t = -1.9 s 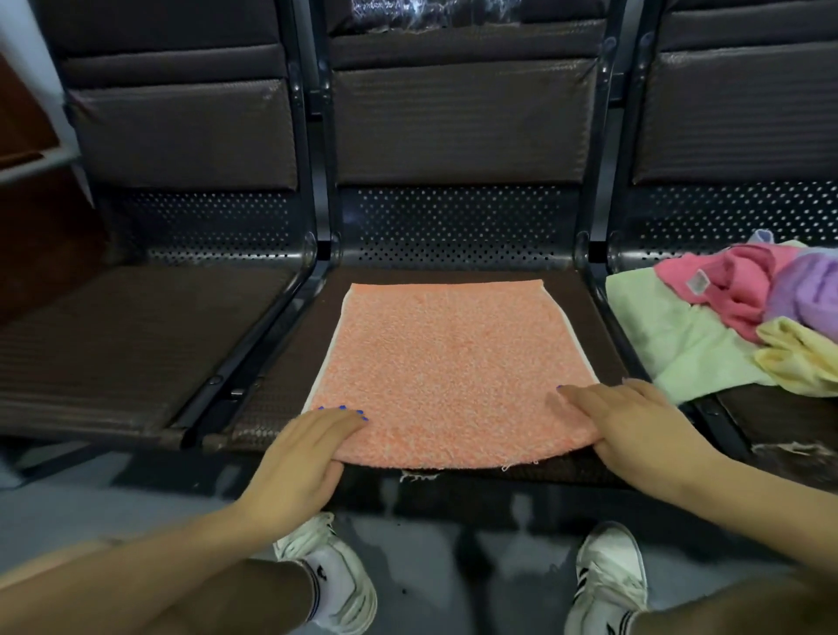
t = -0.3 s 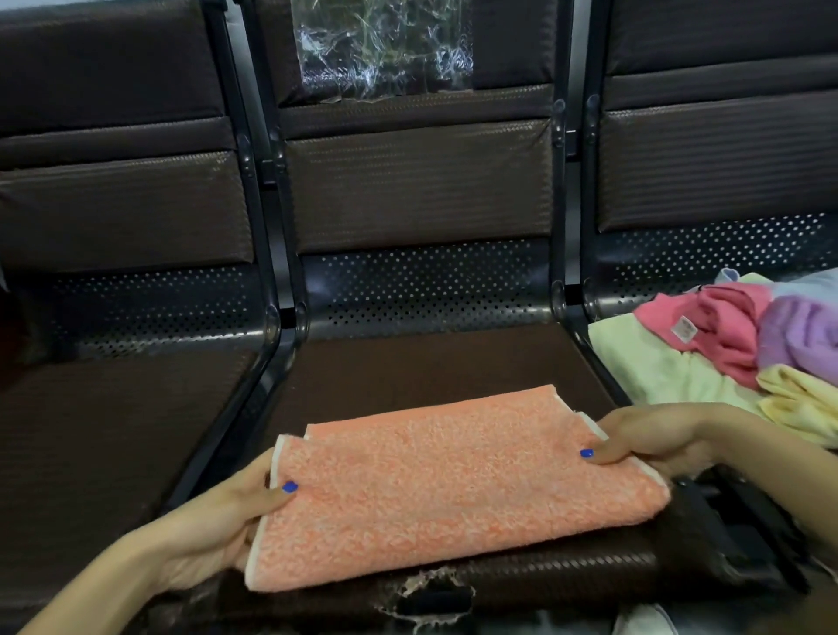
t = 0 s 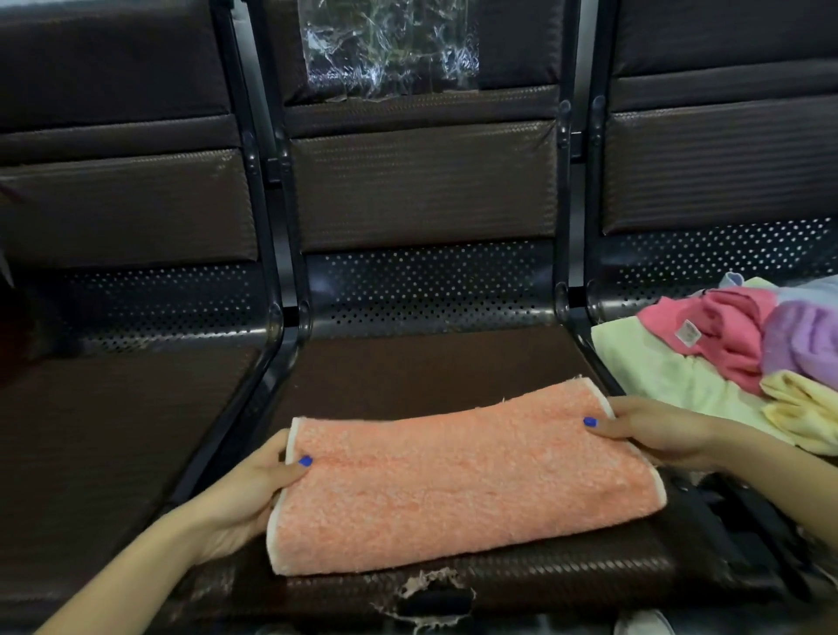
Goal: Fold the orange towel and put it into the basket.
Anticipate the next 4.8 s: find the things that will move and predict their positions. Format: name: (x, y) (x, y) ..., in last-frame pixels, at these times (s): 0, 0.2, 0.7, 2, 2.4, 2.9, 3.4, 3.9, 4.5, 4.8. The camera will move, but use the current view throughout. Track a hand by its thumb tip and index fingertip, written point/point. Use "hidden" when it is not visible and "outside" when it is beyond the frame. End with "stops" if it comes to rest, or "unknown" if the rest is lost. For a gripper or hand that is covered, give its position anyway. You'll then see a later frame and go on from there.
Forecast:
orange patterned towel: (458, 482) (457, 476) (458, 486) (453, 483) (443, 485) (465, 481) (485, 484) (476, 468) (459, 482) (427, 458)
left hand: (315, 458)/(325, 438) (326, 453)/(336, 435) (321, 478)/(326, 464) (438, 459)/(424, 414) (354, 451)/(337, 408) (469, 508)/(446, 441) (474, 442)/(461, 408) (454, 406)/(445, 382) (443, 420)/(446, 415) (364, 430)/(357, 414)
right hand: (581, 427)/(565, 431) (571, 428)/(555, 426) (575, 434)/(558, 433) (495, 427)/(478, 389) (503, 445)/(489, 399) (522, 477)/(499, 424) (567, 460)/(587, 447) (595, 409)/(606, 415) (477, 397)/(463, 386) (352, 491)/(343, 476)

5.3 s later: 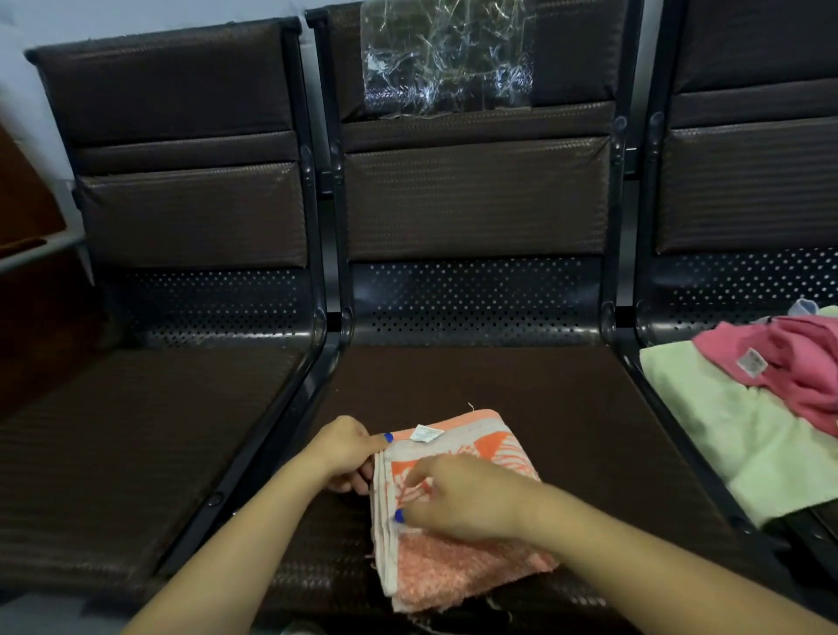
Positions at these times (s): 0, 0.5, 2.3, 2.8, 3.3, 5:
orange patterned towel: (456, 511) (451, 501) (522, 536) (541, 565) (531, 534) outside
left hand: (388, 431)/(375, 459) (372, 439)/(375, 449) unknown
right hand: (393, 506)/(406, 486) (463, 566)/(415, 531) (595, 559)/(554, 523) (607, 599)/(588, 561) (571, 500)/(563, 494) outside

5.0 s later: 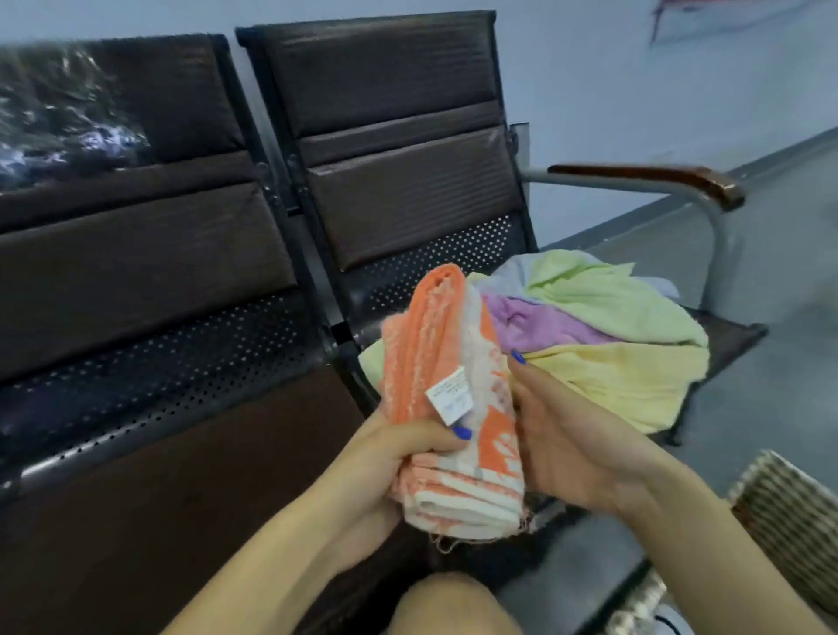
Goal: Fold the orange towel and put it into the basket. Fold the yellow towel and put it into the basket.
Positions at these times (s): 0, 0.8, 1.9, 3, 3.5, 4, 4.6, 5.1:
orange patterned towel: (452, 406) outside outside hidden hidden hidden hidden hidden
yellow towel: (626, 380) (626, 380) (626, 380) (624, 380) (588, 356) (475, 157) outside (110, 560)
left hand: (462, 453)/(465, 395) (679, 625)/(671, 540) (649, 615)/(647, 540) (319, 482)/(337, 479) (218, 511)/(234, 505) (254, 510)/(261, 484) outside outside
right hand: (484, 362)/(441, 402) outside outside (497, 398)/(520, 337) (537, 261)/(529, 264) outside outside (240, 449)/(250, 443)

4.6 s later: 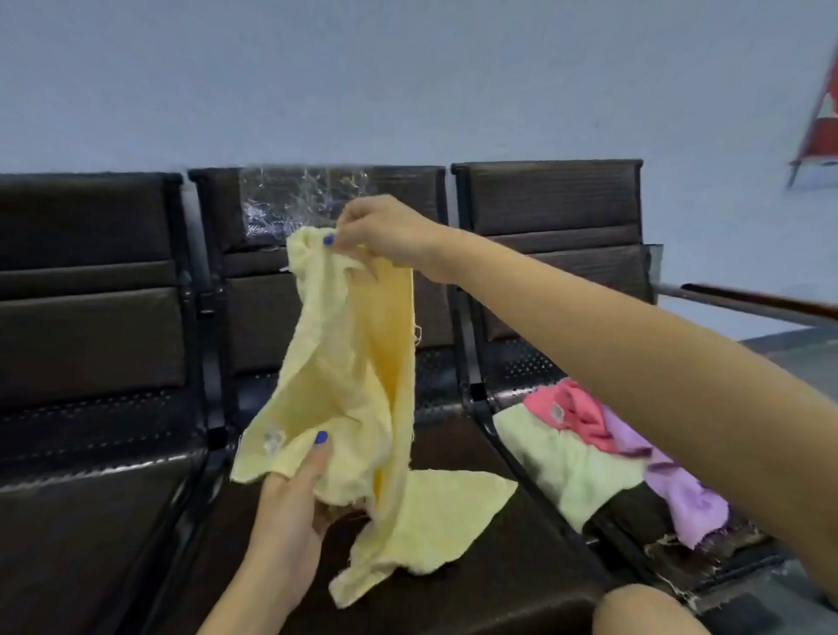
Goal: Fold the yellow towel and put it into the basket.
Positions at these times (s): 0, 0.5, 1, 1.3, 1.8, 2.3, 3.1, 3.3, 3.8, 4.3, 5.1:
yellow towel: (360, 419) (360, 511) (399, 514) (418, 499) (459, 500) (433, 515) (423, 533) (430, 521) (471, 491) (466, 504) (469, 520)
left hand: (335, 434)/(343, 426) (288, 446)/(286, 475) (410, 455)/(378, 482) (438, 461)/(421, 490) (409, 448)/(393, 484) (354, 442)/(347, 486) (428, 479)/(420, 481) (400, 480)/(416, 479) (218, 488)/(267, 482) (432, 500)/(441, 472) (422, 546)/(422, 543)
right hand: (339, 244)/(347, 251) (430, 461)/(434, 459) (410, 475)/(393, 476) (452, 404)/(434, 430) (555, 402)/(548, 408) (581, 420)/(579, 429) (423, 478)/(433, 491) (430, 463)/(466, 480) (545, 379)/(545, 386) (470, 440)/(458, 449) (488, 436)/(497, 449)

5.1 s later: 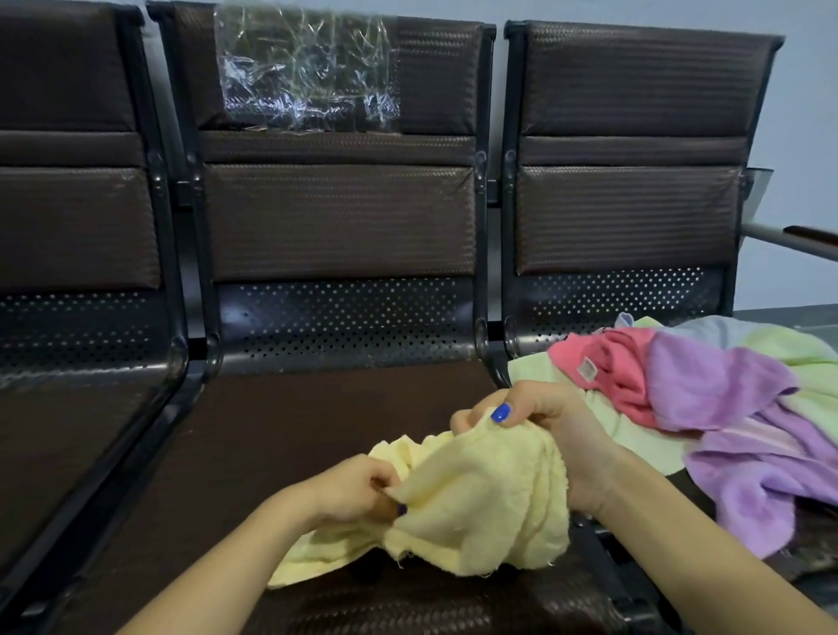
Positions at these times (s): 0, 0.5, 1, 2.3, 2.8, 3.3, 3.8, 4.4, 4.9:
yellow towel: (458, 504) (431, 499) (429, 529) (426, 528) (413, 528) (418, 533) (422, 527) (427, 522) (451, 520)
left hand: (401, 511)/(401, 508) (311, 400)/(308, 397) (406, 469)/(388, 431) (435, 411)/(436, 413) (396, 423)/(401, 412) (399, 423)/(419, 361) (428, 414)/(434, 399) (433, 420)/(419, 415) (468, 450)/(446, 463)
right hand: (497, 422)/(508, 443) (441, 460)/(437, 451) (452, 448)/(461, 445) (408, 428)/(431, 439) (390, 443)/(401, 427) (403, 412)/(428, 412) (424, 410)/(430, 419) (425, 400)/(423, 405) (453, 382)/(449, 384)

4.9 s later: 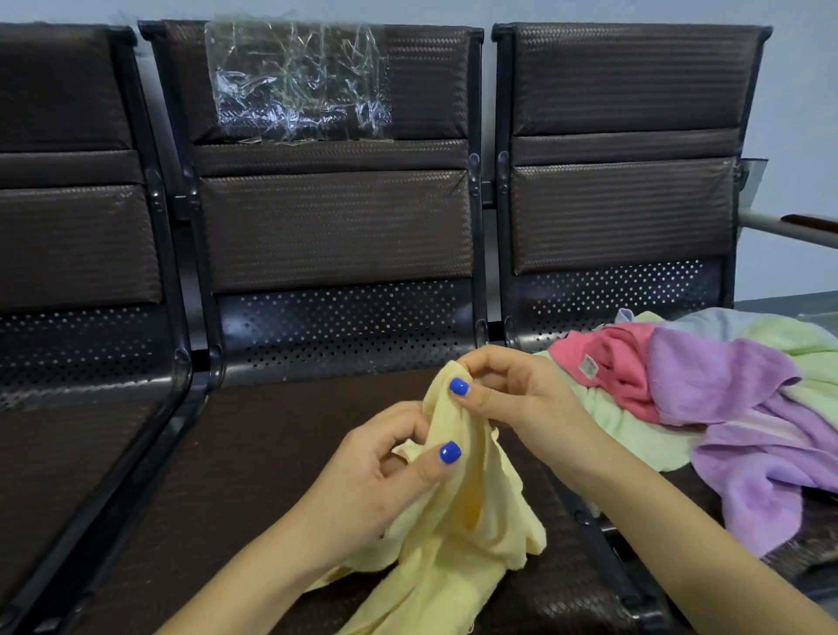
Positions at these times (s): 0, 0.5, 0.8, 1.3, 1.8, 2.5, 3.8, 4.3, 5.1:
yellow towel: (452, 524) (489, 476) (511, 484) (527, 503) hidden outside (374, 470) (371, 509) (370, 510)
left hand: (465, 453)/(446, 467) (464, 496)/(394, 522) (412, 514)/(369, 517) (389, 532)/(374, 533) unknown
right hand: (450, 386)/(446, 388) (551, 324)/(538, 326) (593, 323)/(589, 331) (661, 341)/(661, 349) unknown

